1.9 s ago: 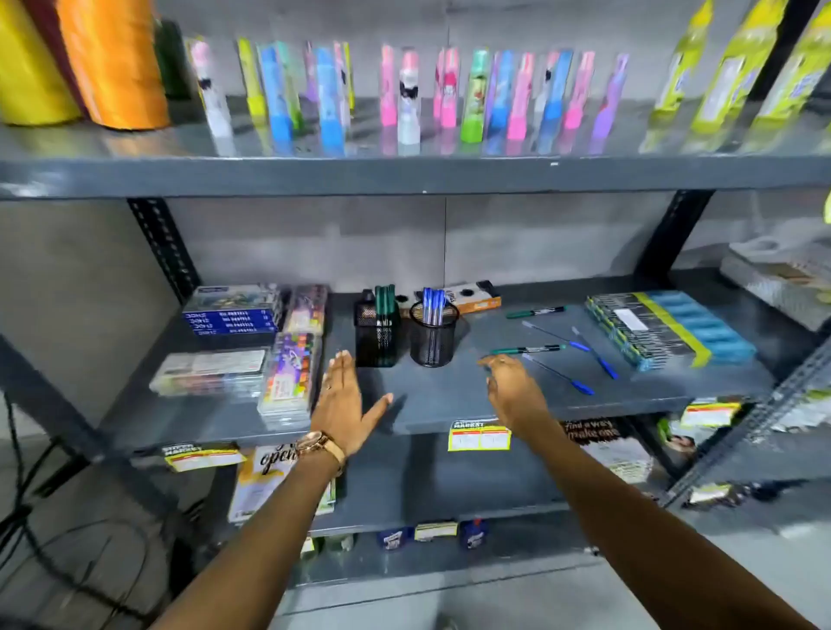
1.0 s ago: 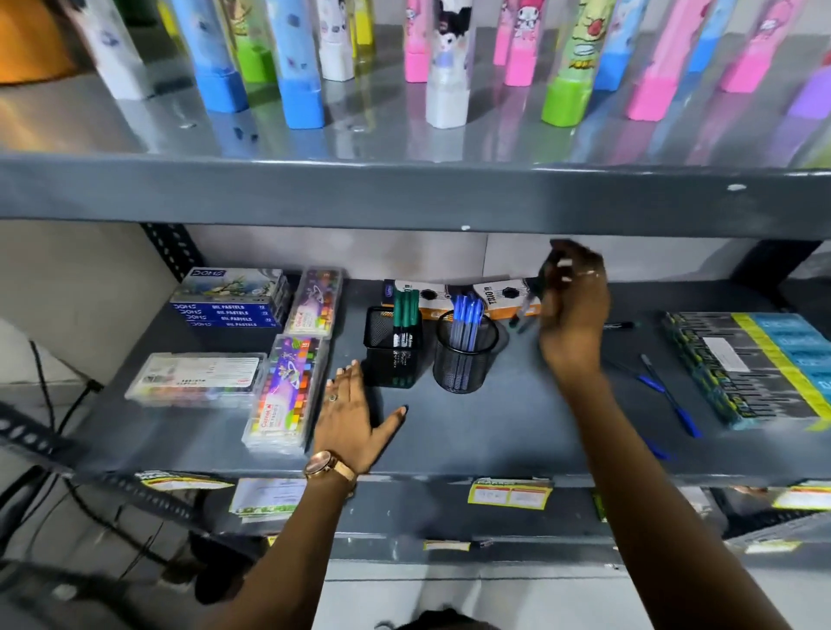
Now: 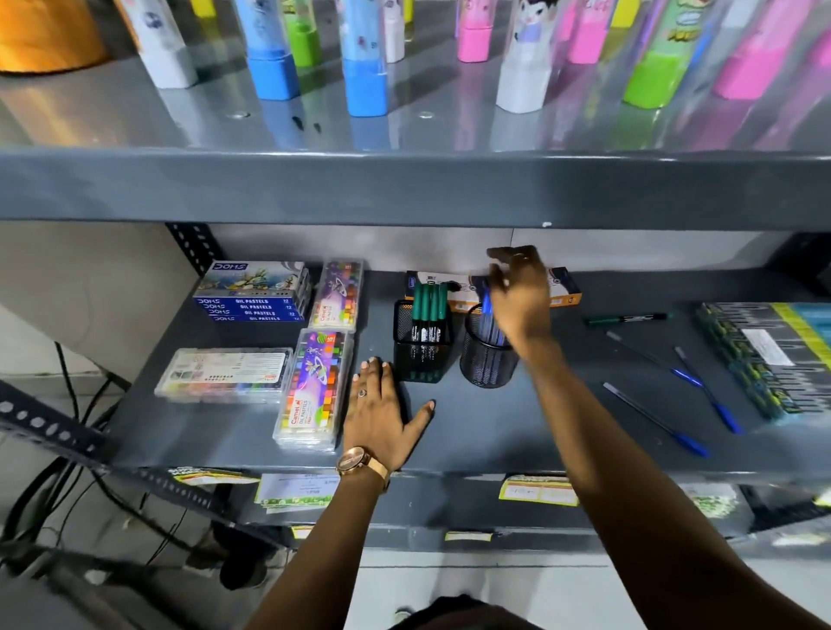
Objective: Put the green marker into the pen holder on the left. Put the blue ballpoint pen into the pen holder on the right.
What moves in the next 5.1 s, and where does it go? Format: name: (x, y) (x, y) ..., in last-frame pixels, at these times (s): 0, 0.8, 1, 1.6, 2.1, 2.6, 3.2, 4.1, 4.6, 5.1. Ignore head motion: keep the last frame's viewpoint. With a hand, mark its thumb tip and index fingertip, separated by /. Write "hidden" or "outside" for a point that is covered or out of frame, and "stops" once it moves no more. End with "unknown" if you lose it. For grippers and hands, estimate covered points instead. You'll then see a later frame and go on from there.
green marker: (626, 318) (590, 287) (578, 277) (413, 321) (409, 314) hidden hidden hidden hidden hidden
blue ballpoint pen: (656, 420) (656, 420) (656, 420) (656, 420) (656, 420) (656, 420) (658, 418) (533, 323) hidden hidden
right hand: (497, 267)/(492, 256) (604, 299)/(592, 291) (597, 238)/(591, 239) (411, 295)/(412, 282) (404, 285)/(411, 276) (513, 334)/(516, 320) (693, 449)/(726, 441) (538, 292)/(540, 283) (542, 308)/(548, 288) (686, 366)/(683, 358)

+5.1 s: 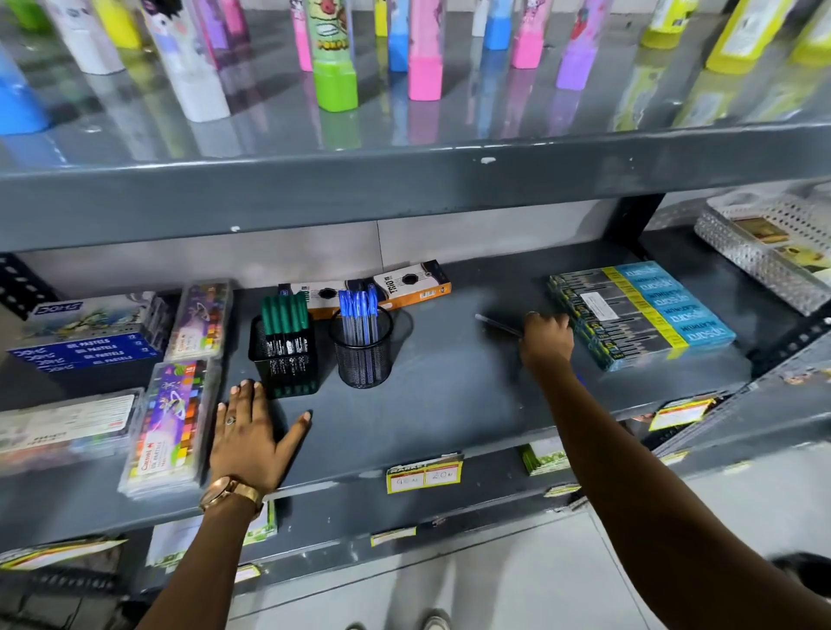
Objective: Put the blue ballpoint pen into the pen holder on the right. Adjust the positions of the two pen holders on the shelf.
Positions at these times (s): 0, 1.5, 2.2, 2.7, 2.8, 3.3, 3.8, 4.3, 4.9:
blue ballpoint pen: (506, 327) (379, 312) hidden hidden hidden hidden hidden hidden hidden
blue ballpoint pen: (556, 352) (556, 352) (556, 352) (552, 348) (545, 349) (423, 285) (384, 312) hidden hidden
left hand: (306, 414)/(254, 384) (303, 411)/(252, 379) (305, 413)/(254, 380) (305, 415)/(254, 383) (305, 414)/(254, 383) (302, 411)/(252, 381) (302, 410)/(253, 379) (309, 399)/(244, 374) (329, 390)/(273, 369)
right hand: (534, 333)/(533, 326) (372, 302)/(381, 291) (466, 334)/(482, 320) (558, 373)/(597, 370) (556, 373)/(588, 371) (447, 267)/(456, 257) (385, 299)/(391, 292) (348, 366)/(406, 317) (341, 394)/(397, 342)

